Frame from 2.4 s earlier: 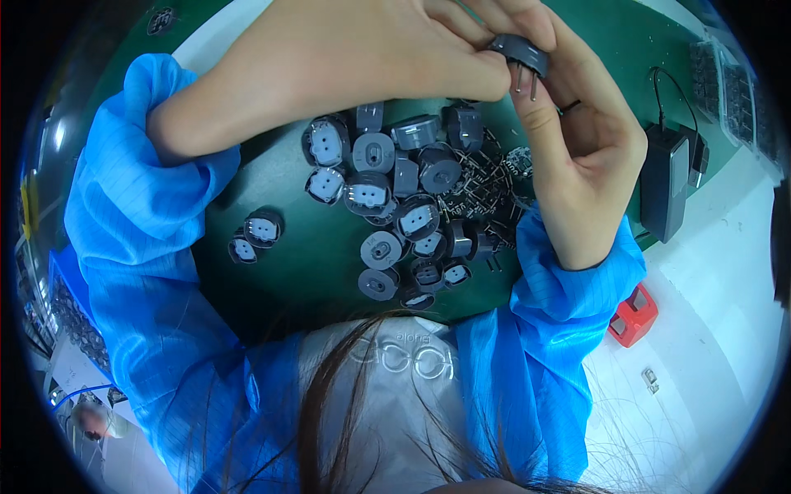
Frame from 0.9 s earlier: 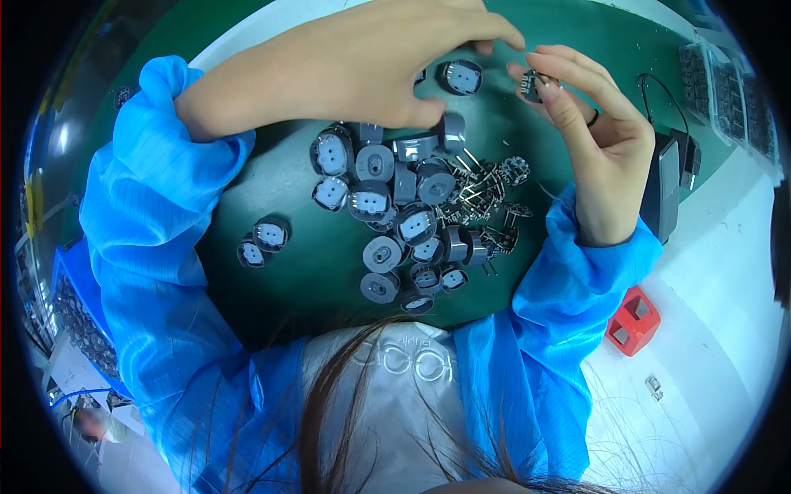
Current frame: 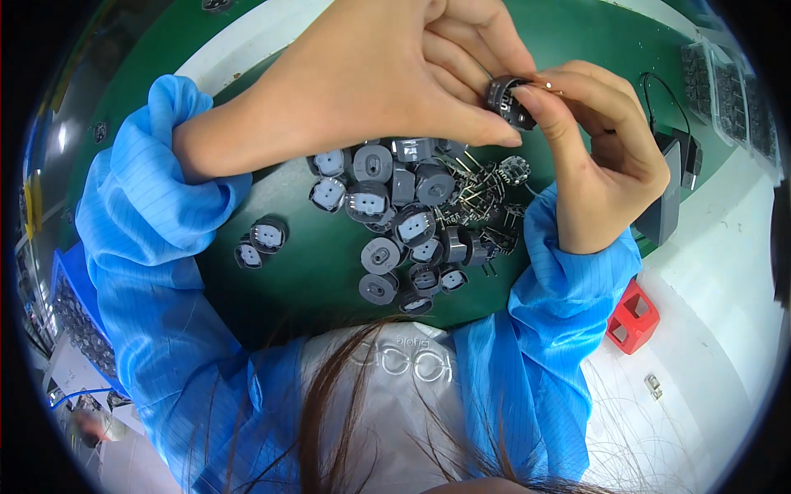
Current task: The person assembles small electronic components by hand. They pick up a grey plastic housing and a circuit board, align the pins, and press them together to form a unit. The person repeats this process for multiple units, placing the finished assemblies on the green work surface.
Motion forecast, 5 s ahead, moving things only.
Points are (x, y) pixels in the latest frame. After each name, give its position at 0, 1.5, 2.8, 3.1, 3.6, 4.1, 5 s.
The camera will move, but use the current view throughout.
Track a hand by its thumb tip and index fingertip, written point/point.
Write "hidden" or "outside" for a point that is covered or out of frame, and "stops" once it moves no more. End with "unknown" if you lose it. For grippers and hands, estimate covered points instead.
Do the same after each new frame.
grey plastic housing: hidden (403, 64) (475, 94) (479, 63) hidden hidden hidden
small circuit board with pins: (513, 170) (526, 109) (489, 99) (486, 78) hidden hidden hidden
grey plastic housing: (451, 143) (451, 143) (451, 143) (451, 143) (451, 143) (456, 137) (465, 73)
small circuit board with pins: hidden hidden hidden hidden hidden (503, 143) (500, 98)
left hand: (490, 140)/(506, 96) (383, 100)/(433, 46) (443, 114)/(471, 82) (459, 99)/(480, 59) outside (424, 117)/(479, 137) (463, 120)/(517, 95)
right hand: (519, 94)/(531, 75) (527, 106)/(509, 74) (509, 83)/(516, 73) (480, 82)/(491, 30) (489, 151)/(505, 109) (505, 151)/(506, 131) (504, 88)/(510, 62)

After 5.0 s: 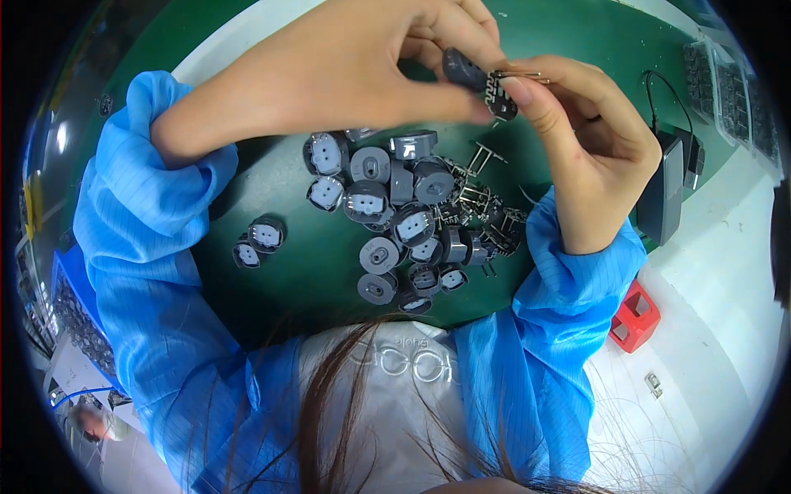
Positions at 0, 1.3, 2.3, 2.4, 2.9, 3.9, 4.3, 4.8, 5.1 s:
grey plastic housing: (465, 70) (485, 70) hidden hidden hidden hidden hidden hidden hidden
grey plastic housing: hidden hidden (350, 38) (368, 31) (441, 69) (458, 68) (462, 60) hidden hidden
small circuit board with pins: hidden hidden (452, 87) (448, 88) (458, 90) (458, 80) (467, 78) hidden hidden
left hand: (463, 118)/(518, 93) (461, 117)/(493, 77) (329, 87)/(381, 40) (345, 80)/(389, 31) (404, 114)/(449, 59) (416, 103)/(444, 67) (426, 92)/(454, 50) outside (348, 110)/(387, 90)
right hand: (504, 86)/(511, 59) (481, 87)/(491, 36) (458, 81)/(461, 60) (458, 83)/(461, 60) (474, 82)/(481, 55) (459, 73)/(470, 10) (446, 95)/(462, 28) (492, 163)/(478, 130) (521, 132)/(498, 108)

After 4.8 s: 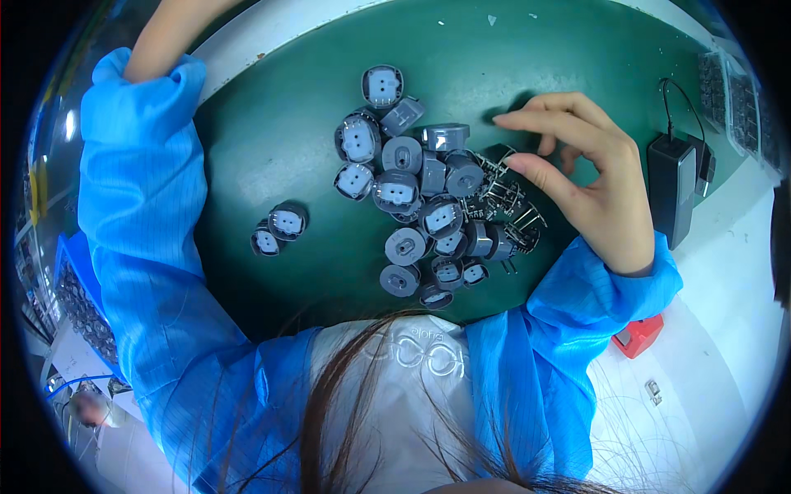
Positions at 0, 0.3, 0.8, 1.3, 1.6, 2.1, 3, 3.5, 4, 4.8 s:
grey plastic housing: (383, 85) (388, 84) (406, 34) (476, 93) (480, 89) (480, 98) hidden hidden hidden hidden
small circuit board with pins: hidden (527, 125) (507, 132) (506, 105) (496, 98) (491, 104) hidden hidden hidden hidden
grey plastic housing: (402, 116) (402, 116) (402, 116) (402, 116) (402, 116) (402, 116) (402, 116) (416, 98) (443, 70) (468, 90)
small circuit board with pins: hidden hidden hidden hidden hidden hidden (482, 115) (489, 100) (450, 108) (478, 96)
grey plastic housing: (357, 138) (357, 138) (357, 138) (357, 138) (357, 138) (357, 138) (357, 138) (371, 146) (380, 124) (380, 124)
left hand: outside (377, 98)/(416, 80) (396, 60)/(435, 11) (455, 128)/(485, 78) (457, 128)/(485, 75) (459, 136)/(487, 84) outside (390, 123)/(438, 93) (433, 121)/(457, 60) (440, 116)/(476, 73)
right hand: (516, 159)/(504, 125) (544, 131)/(523, 105) (517, 123)/(507, 103) (510, 104)/(519, 82) (503, 98)/(516, 67) (508, 82)/(520, 65) (486, 125)/(497, 96) (498, 97)/(495, 77) (465, 94)/(479, 62) (501, 85)/(500, 73)

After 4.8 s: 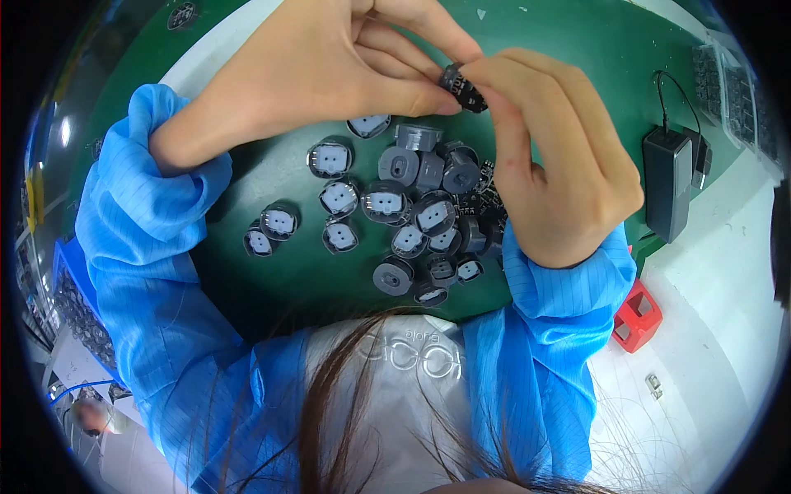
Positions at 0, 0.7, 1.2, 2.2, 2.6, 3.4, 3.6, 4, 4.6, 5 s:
grey plastic housing: (459, 85) (505, 40) hidden hidden hidden hidden hidden hidden hidden hidden
small circuit board with pins: (467, 91) (512, 52) hidden hidden hidden hidden hidden hidden hidden hidden
grey plastic housing: (368, 123) (368, 123) (368, 123) (382, 70) (443, 75) (476, 94) (470, 101) (463, 101) (447, 73) (465, 65)
small circuit board with pins: hidden hidden hidden (527, 112) (519, 116) (490, 98) (486, 103) (477, 103) (458, 86) (474, 78)
left hand: (430, 112)/(465, 68) (468, 20)/outside (353, 0)/outside (378, 107)/(405, 59) (426, 112)/(466, 61) (440, 128)/(469, 75) (424, 121)/(454, 72) (441, 140)/(465, 84) (426, 117)/(450, 68) (436, 101)/(463, 49)
right hand: (491, 79)/(488, 67) (504, 82)/(520, 37) (500, 179)/(517, 159) (522, 127)/(548, 106) (528, 112)/(529, 86) (505, 78)/(512, 64) (514, 76)/(514, 58) (502, 86)/(508, 64) (463, 107)/(441, 10) (469, 84)/outside

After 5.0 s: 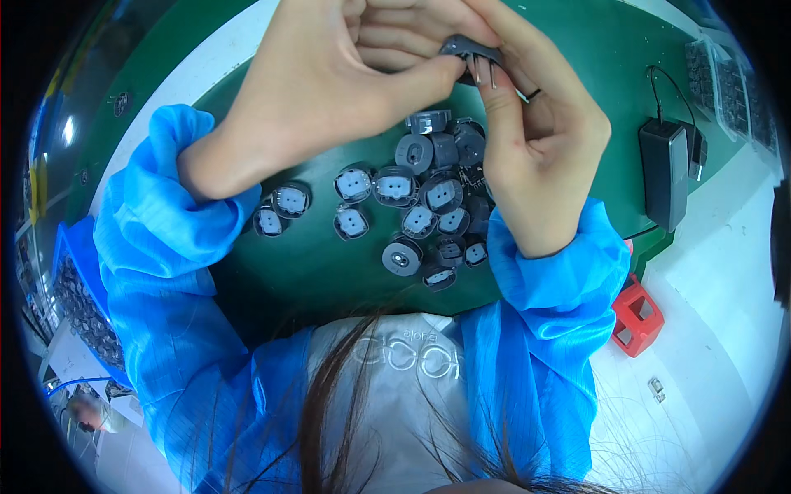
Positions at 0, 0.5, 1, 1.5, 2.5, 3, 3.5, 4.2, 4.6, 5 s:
grey plastic housing: (471, 49) (464, 78) hidden hidden hidden hidden hidden hidden hidden hidden
small circuit board with pins: (478, 64) (479, 84) hidden hidden hidden hidden hidden hidden hidden hidden
grey plastic housing: (353, 184) (353, 184) (353, 184) (353, 184) (440, 55) (434, 63) (423, 78) (434, 45) hidden hidden
small circuit board with pins: hidden hidden (502, 59) (523, 74) (497, 110) (456, 73) (442, 84) (449, 57) hidden hidden
grey plastic housing: (361, 125) (361, 125) (361, 125) (361, 125) (361, 125) (361, 125) (361, 125) (361, 125) (361, 125) (366, 91)
left hand: (444, 85)/(468, 39) (425, 86)/(472, 47) outside (339, 152)/(379, 99) (431, 101)/(452, 26) (407, 105)/(440, 35) (398, 110)/(417, 53) (421, 52)/(436, 18) outside (366, 117)/(396, 83)
right hand: (474, 71)/outside (467, 82)/(442, 24) (496, 60)/(496, 22) (509, 62)/(522, 52) (489, 90)/(482, 67) (459, 72)/(473, 42) (455, 63)/(466, 41) (454, 77)/(461, 24) (507, 184)/(510, 147) (520, 152)/(520, 131)

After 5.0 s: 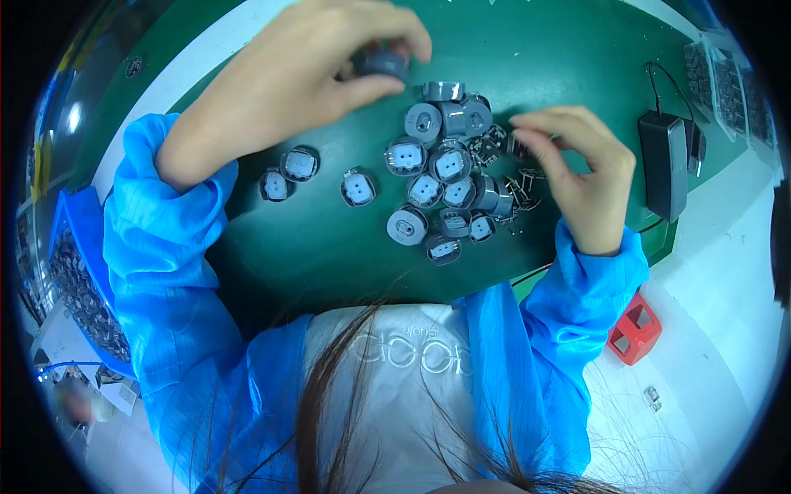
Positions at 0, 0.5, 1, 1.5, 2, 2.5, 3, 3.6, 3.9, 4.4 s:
grey plastic housing: (382, 64) (458, 25) (438, 30) (441, 43) (439, 63) (444, 58) (461, 49) hidden hidden hidden
small circuit board with pins: (519, 143) (477, 47) (482, 55) (465, 69) (454, 67) (454, 64) (467, 63) hidden hidden hidden
grey plastic housing: (441, 91) (441, 91) (441, 91) (441, 91) (441, 91) (441, 91) (441, 91) (441, 91) (424, 55) (448, 59)
small circuit board with pins: hidden hidden hidden hidden hidden hidden hidden (522, 184) (542, 118) (559, 109)
left hand: (379, 91)/(409, 61) (437, 59)/(432, 23) (420, 73)/(416, 39) (434, 82)/(437, 29) (443, 99)/(430, 55) (461, 95)/(457, 51) (420, 73)/(453, 47) outside (407, 83)/(441, 49) (439, 91)/(470, 51)
right hand: (525, 133)/(524, 113) (493, 51)/(494, 14) (486, 52)/(483, 20) (463, 59)/(477, 20) (467, 56)/(477, 29) (478, 48)/(487, 14) (454, 77)/(443, 5) (536, 179)/(522, 156) (548, 133)/(531, 114) (559, 109)/(569, 93)

